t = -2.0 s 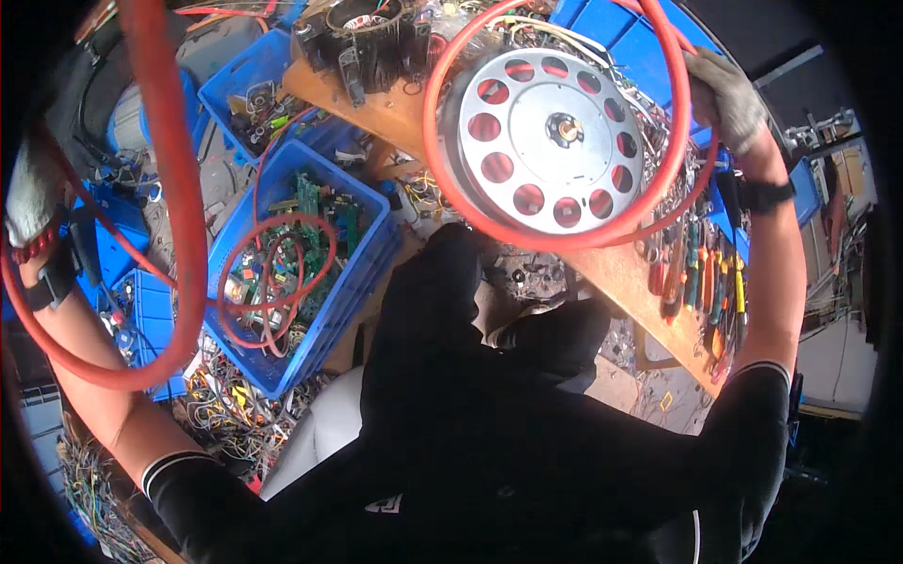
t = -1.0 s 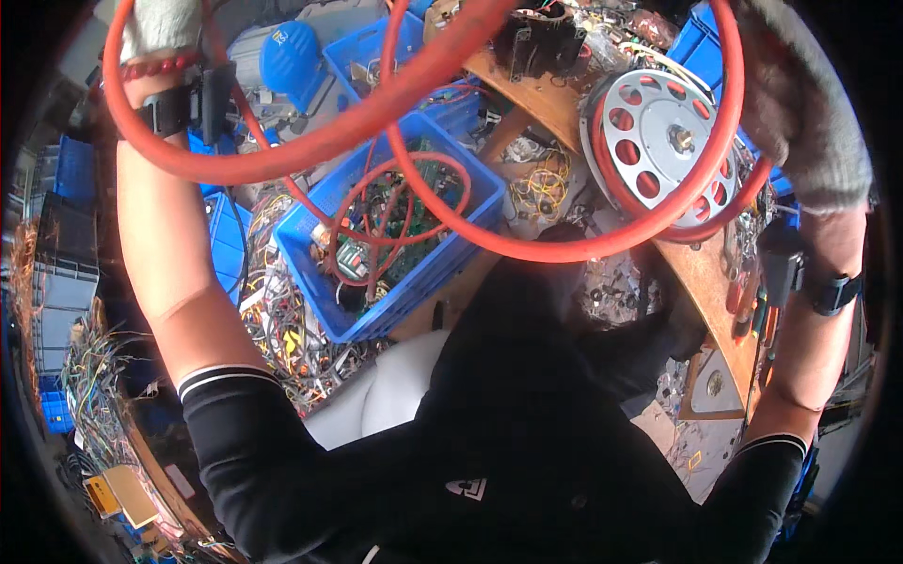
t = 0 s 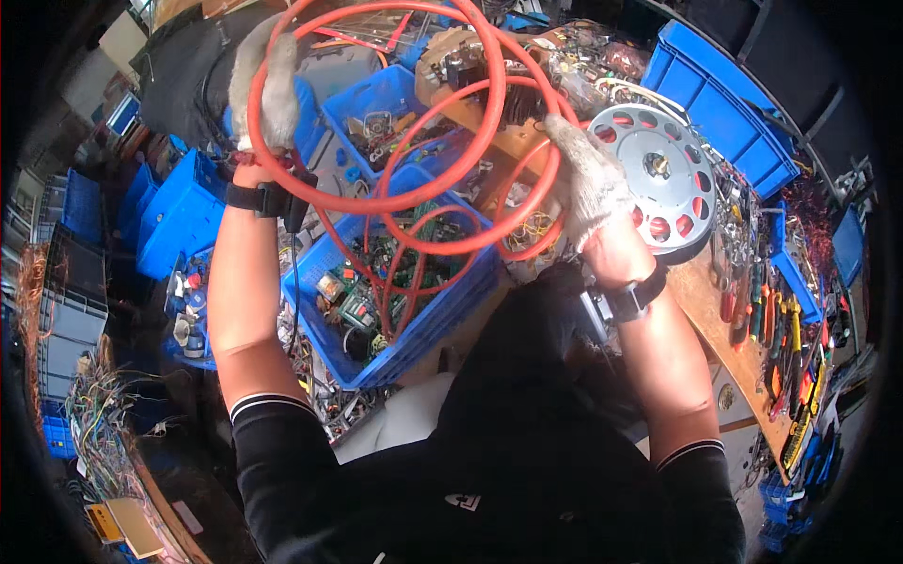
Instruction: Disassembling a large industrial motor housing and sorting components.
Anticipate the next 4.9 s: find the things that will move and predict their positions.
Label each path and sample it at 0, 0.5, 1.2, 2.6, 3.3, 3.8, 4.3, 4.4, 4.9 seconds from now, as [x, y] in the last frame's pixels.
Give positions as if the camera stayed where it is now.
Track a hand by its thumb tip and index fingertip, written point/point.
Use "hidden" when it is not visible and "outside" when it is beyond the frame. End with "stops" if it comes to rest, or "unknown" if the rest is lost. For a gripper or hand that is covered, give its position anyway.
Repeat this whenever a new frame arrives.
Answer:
red rubber hose: [409, 190] [430, 192] [433, 201] [364, 159] [328, 131] [380, 114] [481, 116] [487, 118] [441, 43]
left hand: [294, 38]/[286, 23] [332, 141]/[334, 119] [377, 298]/[333, 273] [388, 238]/[380, 202] [380, 202]/[338, 91] [443, 182]/[401, 119] [545, 201]/[537, 177] [555, 206]/[548, 188] [596, 165]/[591, 154]
right hand: [556, 118]/[551, 136] [498, 137]/[505, 147] [483, 189]/[488, 192] [570, 114]/[571, 98] [606, 109]/[603, 102] [650, 122]/[637, 113] [678, 123]/[667, 127] [681, 125]/[672, 127] [706, 135]/[703, 138]

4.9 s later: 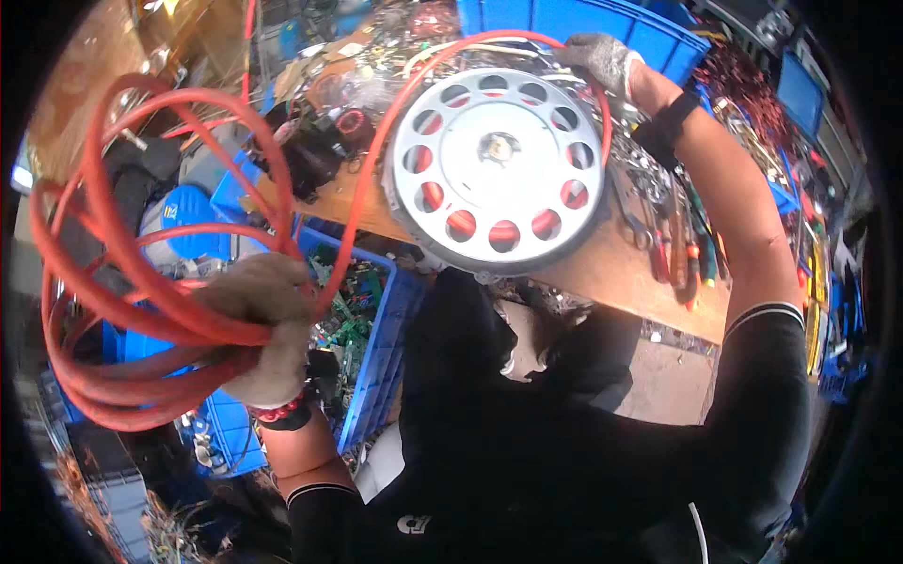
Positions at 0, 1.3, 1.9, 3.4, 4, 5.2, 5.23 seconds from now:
red rubber hose: [148, 268] [137, 310] [124, 275] [259, 181] [123, 366] [209, 257] [222, 245]
left hand: [304, 311]/[289, 306] [204, 272]/[200, 269] [303, 247]/[272, 215] [357, 356]/[353, 284] [145, 410]/[116, 326] [291, 321]/[263, 268] [316, 318]/[292, 262]
right hand: [554, 59]/[556, 63] outside unknown

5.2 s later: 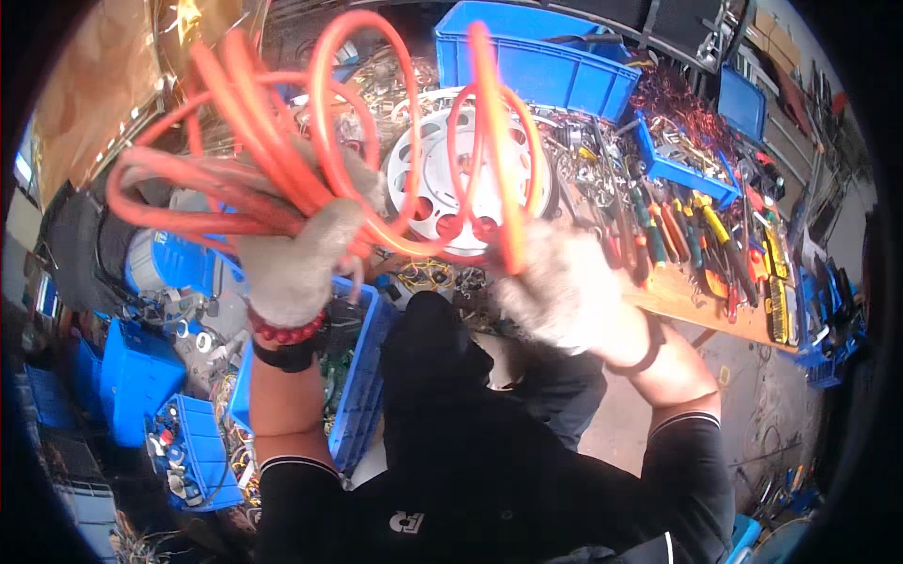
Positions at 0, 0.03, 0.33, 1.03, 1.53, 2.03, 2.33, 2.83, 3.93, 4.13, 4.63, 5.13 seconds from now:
red rubber hose: [289, 169] [300, 164] [359, 193] [301, 208] [303, 214] [235, 210] [254, 193] [266, 170] [304, 104] [253, 130] [198, 161] [273, 110]
left hand: [353, 202]/[341, 167] [370, 203]/[359, 170] [360, 225]/[343, 159] [328, 246]/[203, 165] [328, 270]/[286, 181] [281, 269]/[221, 211] [309, 236]/[191, 178] [315, 176]/[215, 122] [361, 107]/[355, 90] [290, 136]/[258, 91] [233, 163]/[224, 139] [331, 111]/[328, 85]
right hand: [507, 278]/[505, 258] [496, 286]/[494, 267] [428, 295]/[426, 285] [415, 259]/[412, 243] [363, 286]/[349, 271] [378, 181]/[375, 173] [395, 156]/[390, 154] [446, 113]/[450, 97] [554, 113]/[560, 117] [563, 159]/[561, 178] [408, 162]/[404, 175] [540, 132]/[541, 123]

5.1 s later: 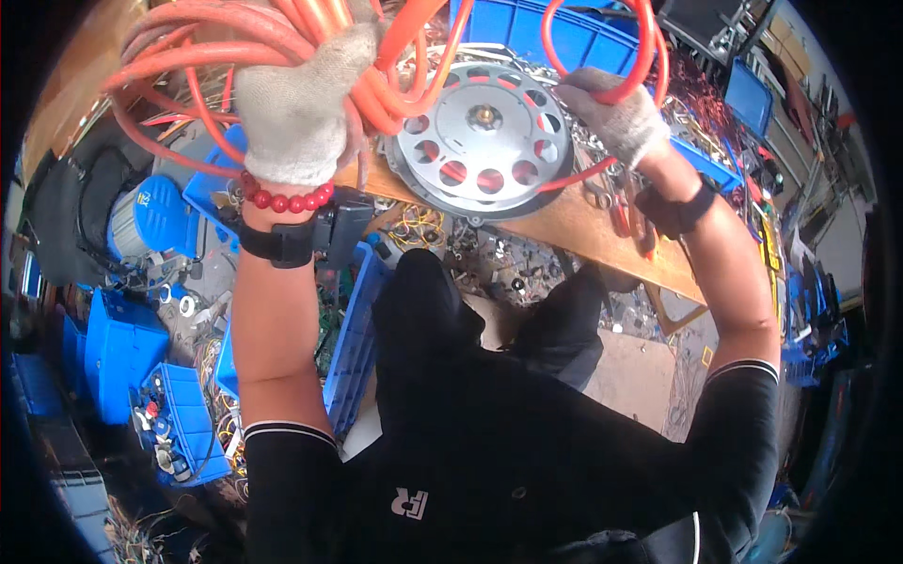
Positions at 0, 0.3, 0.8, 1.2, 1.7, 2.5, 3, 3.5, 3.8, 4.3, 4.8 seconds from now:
red rubber hose: [282, 42] [309, 65] [172, 153] [146, 173] [188, 128] [175, 162] [144, 181] [178, 213] [137, 227] [135, 180] [239, 70]
left hand: [361, 39]/[359, 13] [314, 80]/[310, 20] [77, 163]/[107, 112] [67, 210]/[86, 157] [128, 136]/[145, 92] [100, 149]/[120, 98] [109, 232]/[126, 145] [202, 246]/[152, 180] [97, 290]/[66, 219] [122, 198]/[108, 134] [275, 62]/[266, 34]
right hand: [565, 94]/[564, 86] [619, 228]/[612, 202] [531, 150]/[547, 159] [412, 127]/[408, 135] [519, 3]/[520, 16] [564, 287]/[541, 246] [265, 255]/[275, 234] [376, 93]/[417, 44] [447, 134]/[455, 145] [393, 34]/[388, 42] [543, 54]/[546, 48]

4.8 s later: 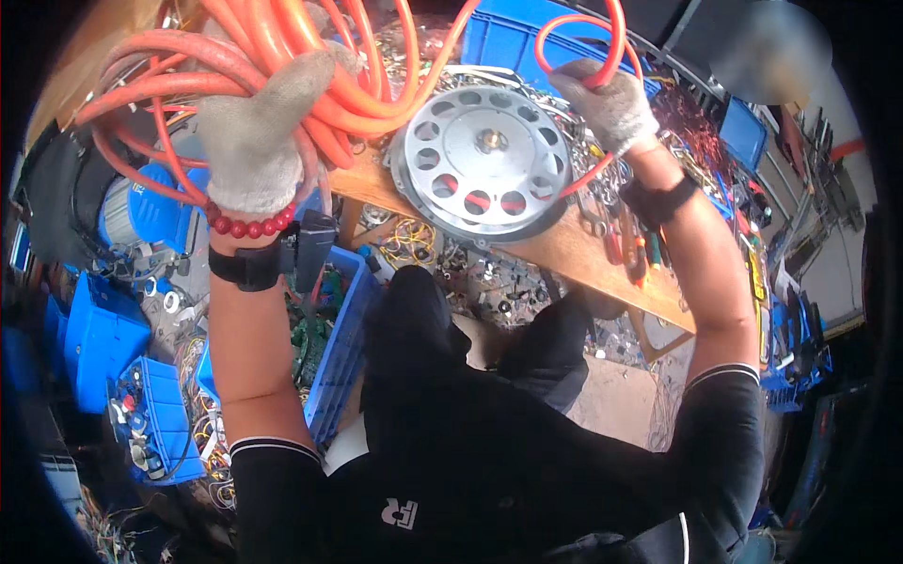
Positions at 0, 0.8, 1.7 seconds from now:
red rubber hose: [268, 63] [123, 213] [92, 266]
left hand: [317, 60]/[308, 31] [39, 258]/[25, 205] [36, 334]/[38, 275]
right hand: [556, 83]/[558, 77] [569, 154]/[552, 132] [417, 39]/[424, 46]

